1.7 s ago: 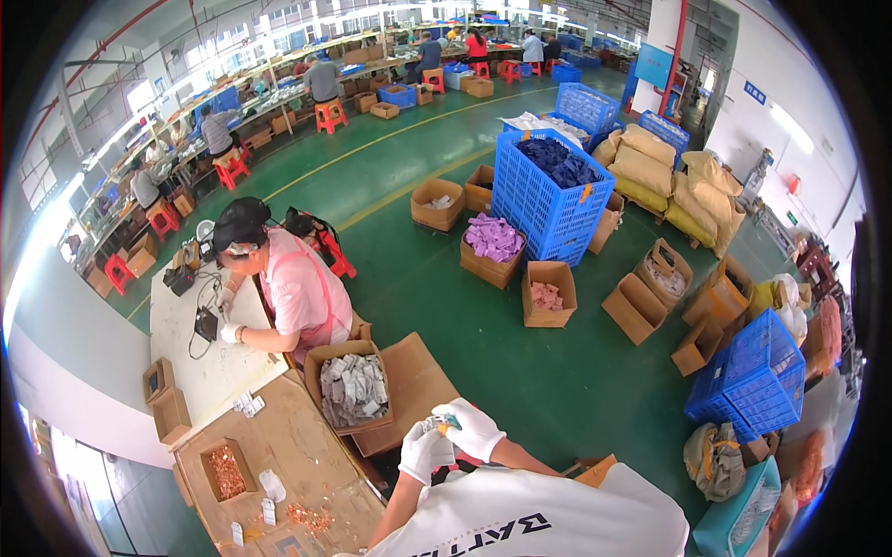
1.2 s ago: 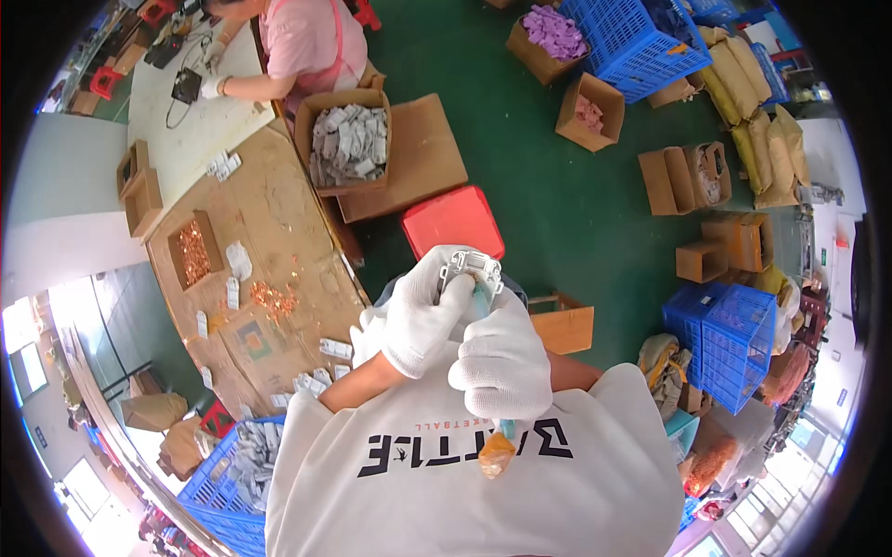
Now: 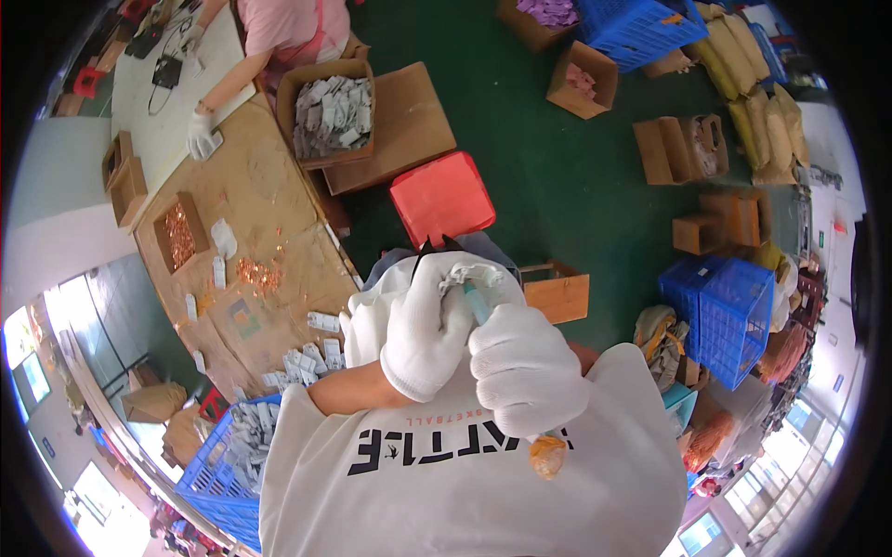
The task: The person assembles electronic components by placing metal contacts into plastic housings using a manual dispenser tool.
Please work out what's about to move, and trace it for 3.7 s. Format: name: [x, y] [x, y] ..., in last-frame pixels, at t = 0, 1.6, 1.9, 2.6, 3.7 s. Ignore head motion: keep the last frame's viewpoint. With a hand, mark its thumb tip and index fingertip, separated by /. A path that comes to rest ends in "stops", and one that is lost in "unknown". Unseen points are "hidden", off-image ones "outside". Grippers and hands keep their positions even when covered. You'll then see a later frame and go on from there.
white plastic housing: [467, 276] [267, 176] [202, 157] hidden hidden
left hand: [456, 289]/[471, 267] [263, 186]/[267, 199] [212, 165]/[214, 165] [327, 342]/[309, 352] [321, 306]/[303, 309]
right hand: [488, 428]/[518, 395] [537, 254]/[546, 256] [579, 266]/[587, 270] [589, 203]/[596, 200] [322, 274]/[321, 270]

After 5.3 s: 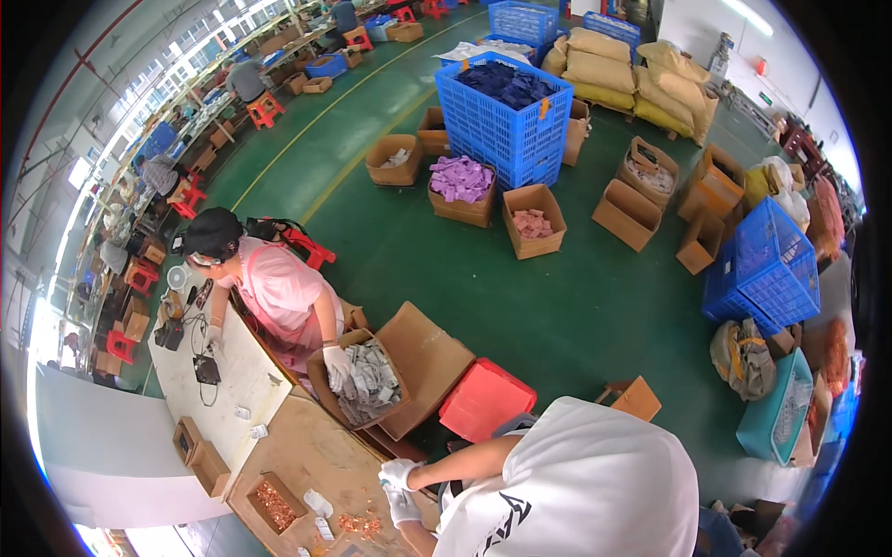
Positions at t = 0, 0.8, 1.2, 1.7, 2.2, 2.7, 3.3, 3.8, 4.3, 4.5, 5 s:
teal dispenser tool with orange end: hidden hidden hidden [424, 432] [430, 422] [446, 415] [445, 409] [457, 448] [503, 470] [509, 480] [525, 477]
white plastic housing: [389, 486] hidden hidden [421, 433] [426, 428] [441, 425] [440, 413] [445, 416] [453, 422] [462, 431] [471, 434]
left hand: [396, 491]/[389, 482] [426, 450]/[423, 437] [444, 445]/[437, 430] [441, 431]/[428, 428] [439, 429]/[429, 424] [451, 429]/[440, 425] [442, 418]/[441, 413] [456, 425]/[458, 415] [455, 431]/[458, 421] [464, 442]/[465, 428] [471, 446]/[473, 422]
right hand: [388, 485]/[388, 482] [420, 444]/[416, 441] [431, 440]/[427, 440] [433, 430]/[428, 429] [433, 427]/[431, 423] [444, 428]/[445, 418] [447, 418]/[437, 410] [446, 456]/[446, 453] [497, 499]/[503, 481] [508, 504]/[514, 492] [528, 510]/[510, 506]

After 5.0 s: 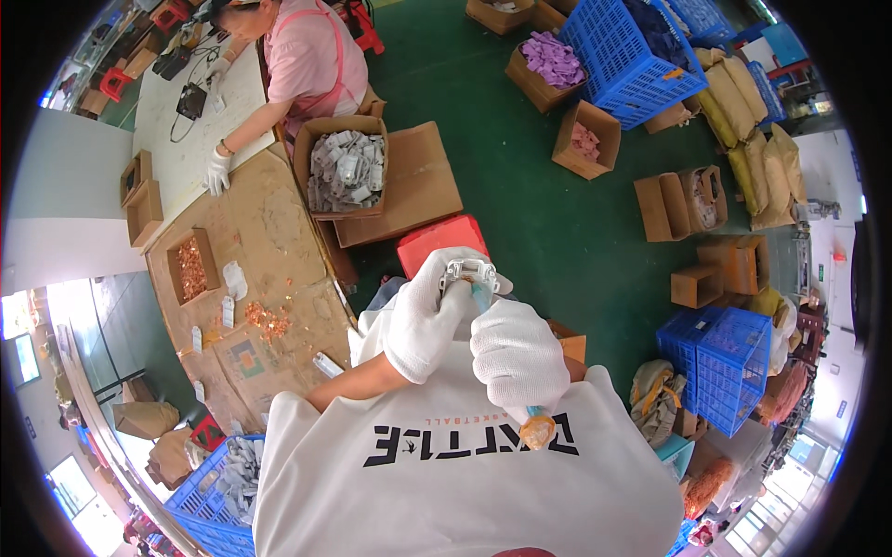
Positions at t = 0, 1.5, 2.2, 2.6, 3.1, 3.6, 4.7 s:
teal dispenser tool with orange end: [507, 359] [515, 354] [487, 311] hidden hidden hidden hidden
white plastic housing: [470, 274] [481, 267] [449, 232] [372, 227] [321, 285] [229, 178] [227, 183]
left hand: [460, 287]/[480, 262] [461, 288]/[482, 251] [439, 247]/[446, 224] [374, 236]/[373, 222] [331, 274]/[328, 263] [316, 378]/[298, 383] [312, 367]/[298, 380]
right hand: [487, 400]/[476, 385] [507, 384]/[519, 371] [450, 319]/[466, 300] [409, 275]/[400, 254] [362, 284]/[349, 277] [256, 184]/[251, 177] [265, 280]/[263, 275]

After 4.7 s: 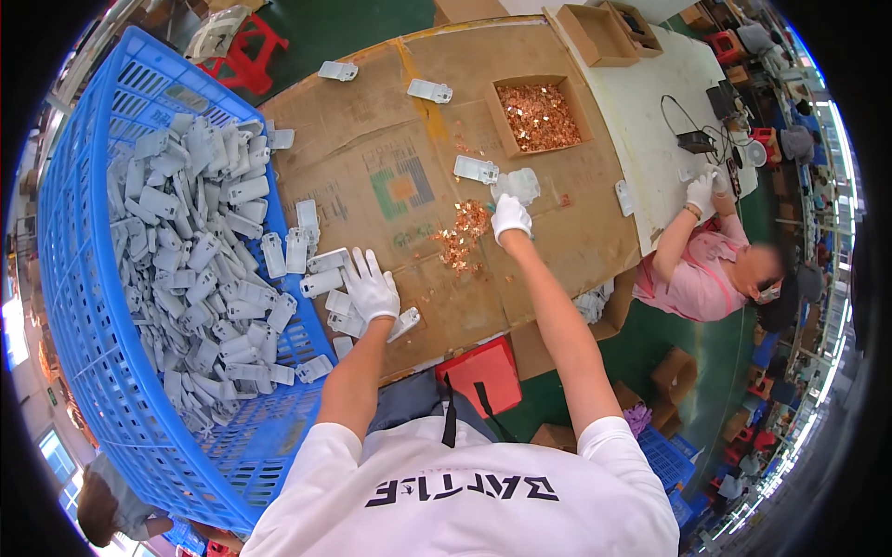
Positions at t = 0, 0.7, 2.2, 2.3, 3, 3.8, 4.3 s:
teal dispenser tool with orange end: hidden [516, 224] [450, 329] [447, 335] [485, 381] [537, 448] [533, 538]
white plastic housing: hidden [366, 249] [403, 339] [402, 341] [478, 380] [514, 440] [552, 481]
left hand: [388, 274]/[369, 253] [386, 268]/[384, 255] [445, 335]/[441, 318] [446, 338]/[441, 321] [478, 389]/[489, 374] [530, 436]/[538, 431] [549, 484]/[556, 482]
right hand: [498, 211]/[503, 206] [511, 226]/[512, 222] [448, 332]/[443, 326] [449, 337]/[444, 331] [488, 384]/[491, 380] [532, 451]/[541, 440] [532, 538]/[530, 536]

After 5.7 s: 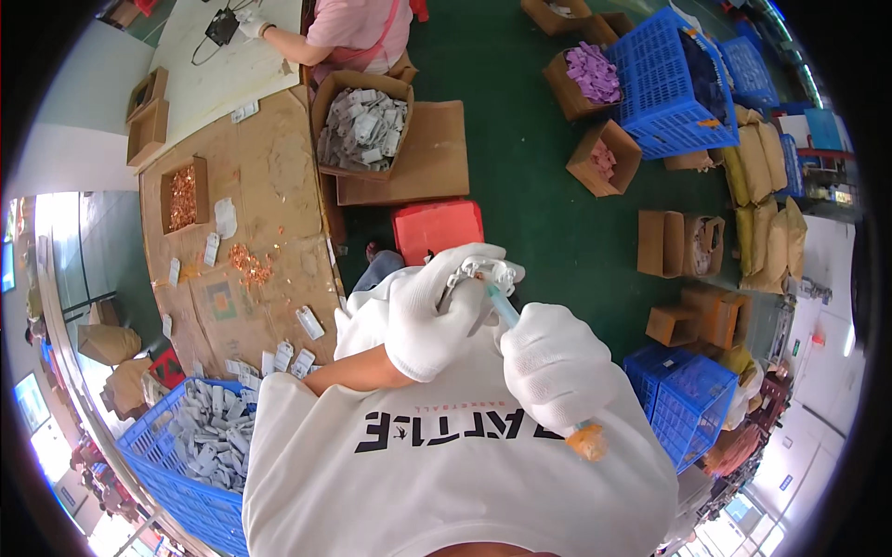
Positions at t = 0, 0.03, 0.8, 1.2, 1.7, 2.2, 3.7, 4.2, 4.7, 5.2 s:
teal dispenser tool with orange end: [541, 366] [541, 366] [495, 272] [509, 270] hidden hidden hidden hidden hidden hidden
white plastic housing: [484, 274] [485, 270] [456, 239] [372, 220] [282, 193] [259, 124] [241, 132] stops
left hand: [465, 287]/[493, 261] [468, 285]/[495, 257] [451, 245]/[458, 223] [382, 213]/[391, 218] [299, 202]/[299, 201] [277, 127]/[271, 141] [276, 270]/[259, 248] [276, 258]/[272, 257] [269, 267]/[262, 266] [273, 270]/[272, 271]
right hand: [548, 424]/[555, 389] [540, 421]/[555, 390] [458, 277]/[476, 283] [497, 268]/[510, 267] [565, 358]/[566, 360] [532, 362]/[537, 364] [527, 331]/[526, 331] [517, 323]/[518, 324] [507, 330]/[507, 325] [523, 351]/[521, 345]

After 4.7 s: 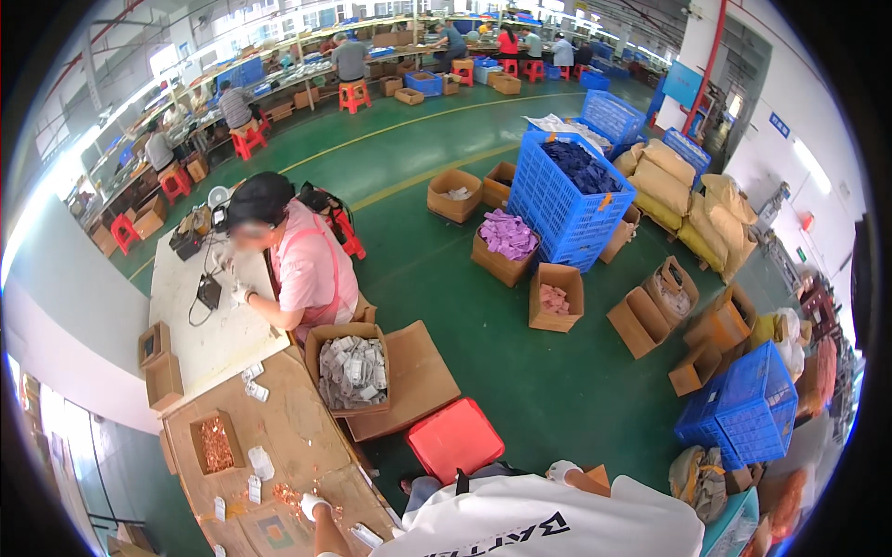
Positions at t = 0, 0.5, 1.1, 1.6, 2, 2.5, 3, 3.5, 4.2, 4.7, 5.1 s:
teal dispenser tool with orange end: hidden hidden [536, 427] [482, 424] [468, 434] [477, 440] [503, 452] [505, 445] [515, 434] [472, 459] [437, 464]
left hand: [313, 498]/[306, 498] [318, 499]/[317, 501] [317, 512]/[319, 509] [392, 453]/[395, 456] [453, 433]/[460, 436] [461, 441]/[468, 441] [496, 450]/[502, 451] [498, 446]/[498, 448] [504, 439]/[503, 437] [476, 454]/[480, 462] [380, 494]/[381, 497]
right hand: [548, 481]/[546, 478] [571, 489]/[568, 486] [533, 428]/[534, 428] [478, 427]/[478, 422] [467, 440]/[462, 431] [477, 442]/[476, 435] [503, 457]/[505, 448] [507, 447]/[505, 444] [514, 436]/[510, 434] [474, 452]/[469, 453] [441, 466]/[437, 464]

